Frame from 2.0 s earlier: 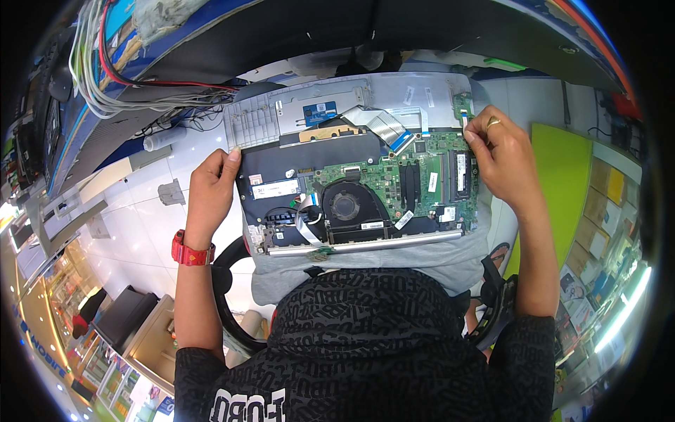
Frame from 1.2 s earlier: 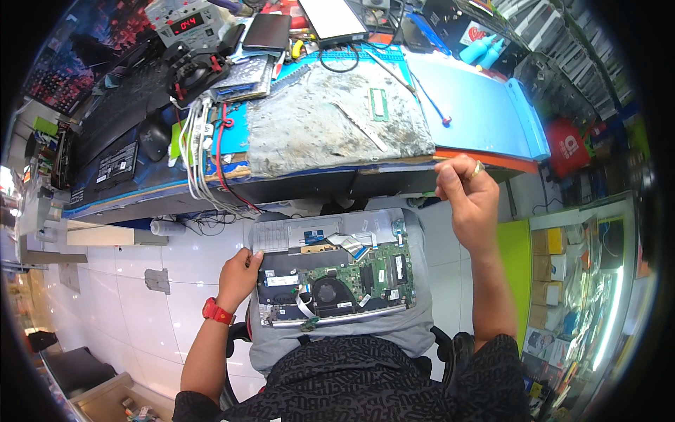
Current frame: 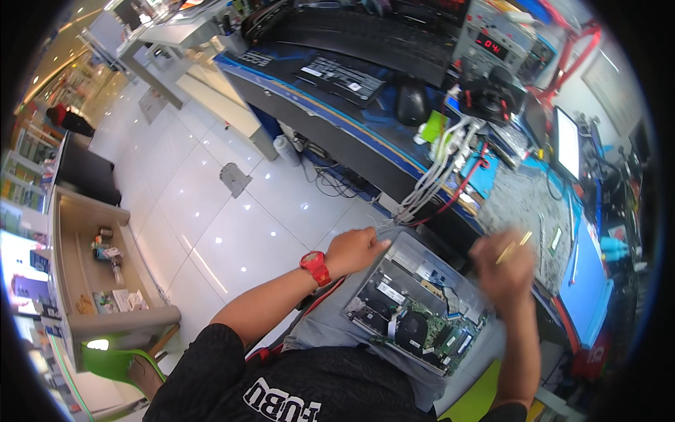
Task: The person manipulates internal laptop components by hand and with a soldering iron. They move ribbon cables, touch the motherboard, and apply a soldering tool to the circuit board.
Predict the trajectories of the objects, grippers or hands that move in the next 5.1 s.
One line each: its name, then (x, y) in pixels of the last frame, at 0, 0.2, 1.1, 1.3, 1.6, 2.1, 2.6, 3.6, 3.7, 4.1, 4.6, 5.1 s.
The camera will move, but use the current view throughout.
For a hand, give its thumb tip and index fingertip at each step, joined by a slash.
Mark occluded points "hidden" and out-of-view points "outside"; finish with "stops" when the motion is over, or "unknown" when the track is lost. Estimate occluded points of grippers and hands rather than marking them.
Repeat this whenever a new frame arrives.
opened laptop with exposed motherboard: (417, 306) (411, 306) (413, 313) (413, 314) (412, 309) (428, 312) stops
small clear flux syringe: hidden hidden hidden hidden outside (409, 332) (487, 358) (479, 346) stops
thin black cable: hidden (341, 234) (284, 143) (284, 142) (297, 153) (405, 284) (366, 272) hidden hidden hidden hidden hidden
left hand: (388, 244)/(371, 247) (349, 170)/(332, 180) (217, 15)/(207, 16) (214, 10)/(204, 15) outside (403, 324)/(417, 320) (384, 254)/(377, 238) (378, 251)/(368, 254) stops
right hand: (480, 246)/(488, 250) (434, 298)/(445, 280) (450, 293)/(461, 281) (449, 295)/(461, 282) (450, 292)/(461, 278) (400, 333)/(420, 316) (496, 359)/(503, 355) (485, 347)/(493, 344) stops

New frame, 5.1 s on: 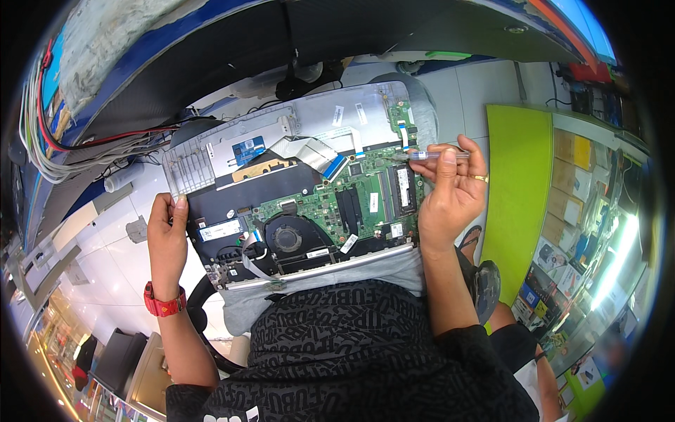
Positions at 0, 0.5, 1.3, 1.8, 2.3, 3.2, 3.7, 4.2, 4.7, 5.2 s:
small clear flux syringe: (437, 156) (438, 156) (408, 167) (405, 167) (403, 167) (404, 168) (407, 165) (383, 162) (377, 165) (379, 166)
right hand: (446, 152)/(455, 133) (447, 151)/(457, 134) (412, 166)/(425, 139) (408, 165)/(420, 140) (409, 167)/(417, 140) (407, 164)/(417, 141) (410, 161)/(421, 134) (373, 158)/(382, 135) (371, 161)/(379, 139) (371, 163)/(381, 142)

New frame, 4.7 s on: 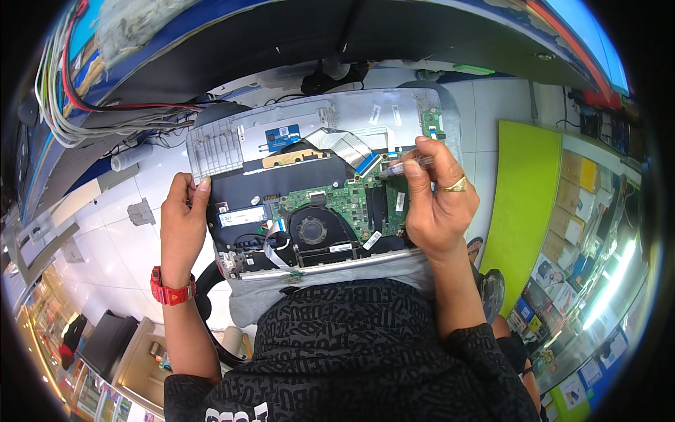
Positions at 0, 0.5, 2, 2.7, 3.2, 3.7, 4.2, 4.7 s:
gray-handled soldering iron: hidden hidden hidden hidden hidden (548, 194) (493, 191) (482, 191)
left hand: (206, 181)/(198, 193) (206, 180)/(197, 192) (223, 174)/(212, 185) (219, 178)/(209, 191) (214, 174)/(203, 186) (209, 175)/(198, 192) (205, 181)/(194, 199) (205, 181)/(195, 199)

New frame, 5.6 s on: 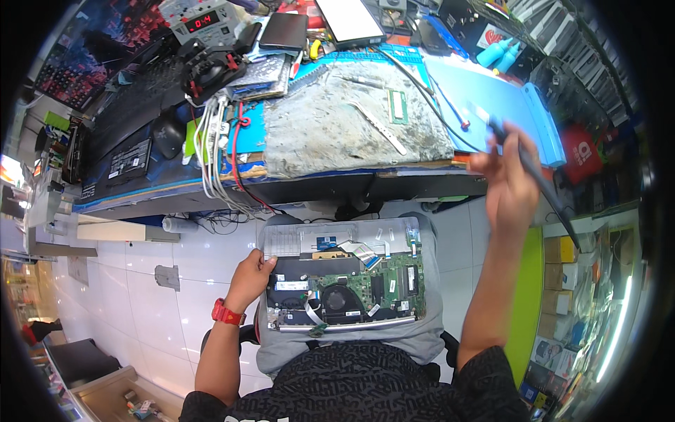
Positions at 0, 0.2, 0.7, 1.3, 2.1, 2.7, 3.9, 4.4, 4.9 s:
gray-handled soldering iron: (519, 158) (440, 45) outside (444, 10) outside (417, 1) hidden hidden (543, 70)
right hand: (508, 140)/(498, 126) (418, 28)/(419, 24) (385, 11)/(396, 2) (419, 4)/(421, 7) (418, 3)/(427, 7) (402, 7)/(410, 8) (406, 7)/(413, 7) (407, 3)/(414, 2) (564, 89)/(550, 64)

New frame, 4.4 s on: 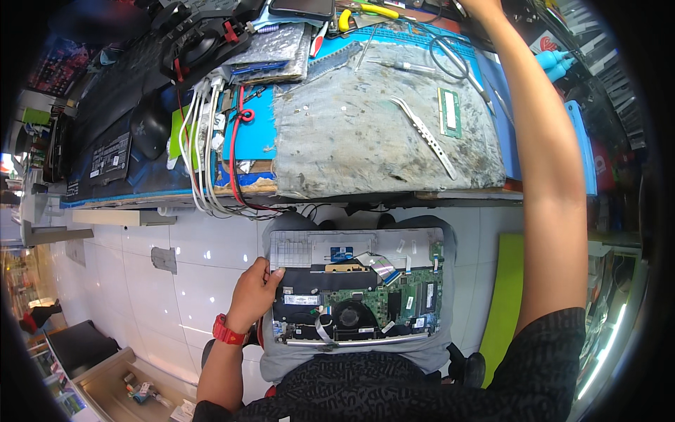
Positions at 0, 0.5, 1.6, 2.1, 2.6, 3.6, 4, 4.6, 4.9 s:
gray-handled soldering iron: hidden (618, 121) (457, 307) (456, 308) (460, 303) stops
left hand: (282, 270)/(267, 277) (279, 266)/(266, 272) (272, 264)/(259, 273) stops
right hand: outside (632, 150)/(627, 119) (446, 294)/(454, 295) (442, 298)/(451, 298) (441, 301)/(449, 293) unknown

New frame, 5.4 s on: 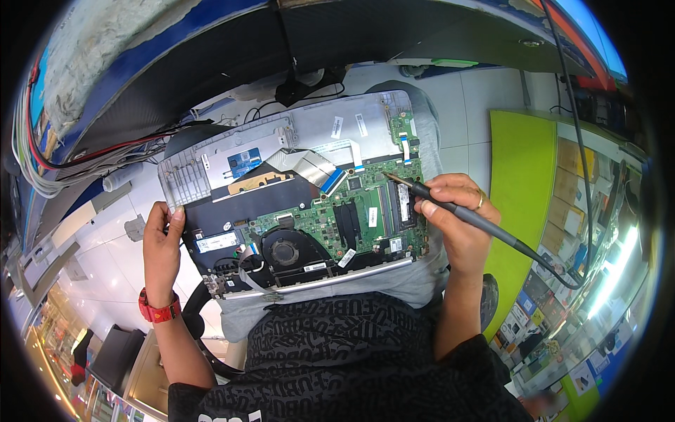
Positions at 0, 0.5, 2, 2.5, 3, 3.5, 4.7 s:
gray-handled soldering iron: (456, 210) (456, 212) (455, 213) (457, 213) (456, 212) (485, 184) (462, 129)
right hand: (423, 209)/(432, 196) (423, 210)/(433, 196) (423, 210)/(433, 197) (424, 210)/(434, 197) (423, 209)/(432, 196) (458, 179)/(467, 161) (429, 140)/(432, 125)

